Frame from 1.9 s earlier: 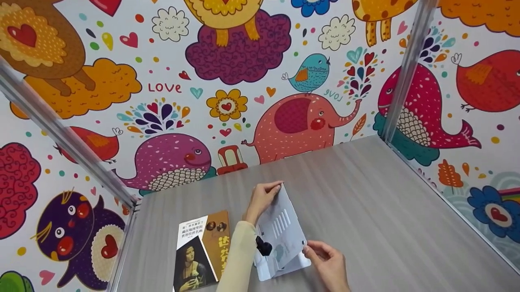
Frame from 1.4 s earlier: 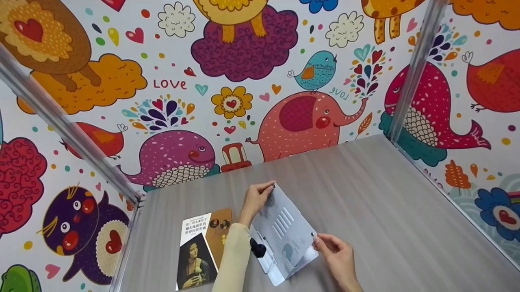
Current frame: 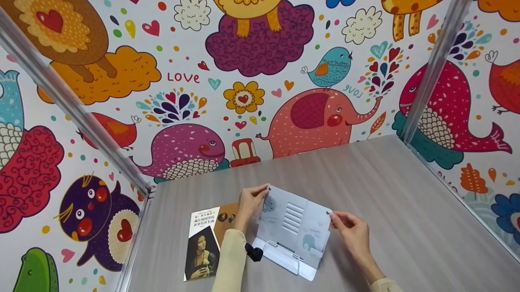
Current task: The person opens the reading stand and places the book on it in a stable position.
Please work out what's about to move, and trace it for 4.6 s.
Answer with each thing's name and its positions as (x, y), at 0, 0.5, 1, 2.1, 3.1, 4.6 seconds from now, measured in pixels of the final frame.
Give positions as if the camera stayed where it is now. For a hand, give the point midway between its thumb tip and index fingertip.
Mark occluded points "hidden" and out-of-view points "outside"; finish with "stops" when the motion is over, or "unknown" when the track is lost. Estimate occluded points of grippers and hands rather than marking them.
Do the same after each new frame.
left hand: (267, 191) (261, 194) (259, 197) (259, 199) (257, 203) (239, 218)
right hand: (332, 219) (329, 209) (328, 203) (328, 199) (324, 194) (331, 203)

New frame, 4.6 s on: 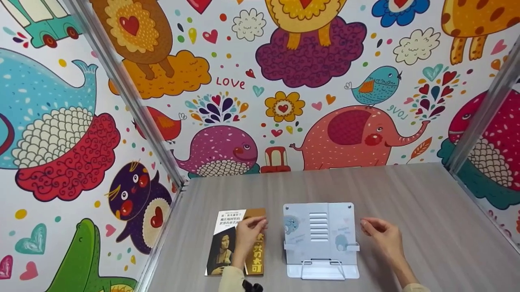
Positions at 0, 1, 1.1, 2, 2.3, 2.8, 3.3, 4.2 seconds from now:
left hand: (265, 223) (227, 239) (227, 241) (215, 245) (211, 244) (211, 243) (209, 244) (206, 244)
right hand: (361, 225) (286, 255) (280, 257) (261, 263) (261, 265) (262, 267) (264, 265) (264, 256)

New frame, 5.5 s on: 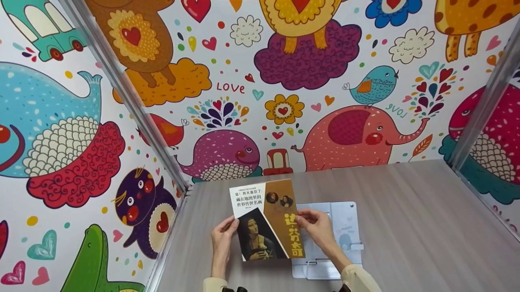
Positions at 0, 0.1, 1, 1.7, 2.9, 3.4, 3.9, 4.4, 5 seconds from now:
brown and white book with portrait cover: (267, 220) (270, 217) (304, 196) (319, 194) (322, 206) (322, 211) (323, 210) (323, 216) (323, 216)
left hand: (236, 221) (240, 219) (273, 199) (287, 196) (292, 205) stops
right hand: (296, 220) (299, 217) (334, 195) (349, 192) (353, 201) stops

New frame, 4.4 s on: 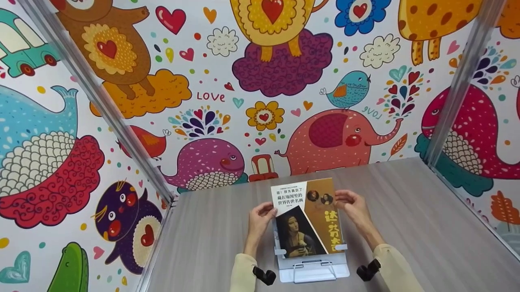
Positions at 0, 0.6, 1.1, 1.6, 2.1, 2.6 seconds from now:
brown and white book with portrait cover: (307, 218) (307, 219) (307, 224) (309, 229) stops
right hand: (335, 202) (335, 202) (335, 205) (337, 211) stops

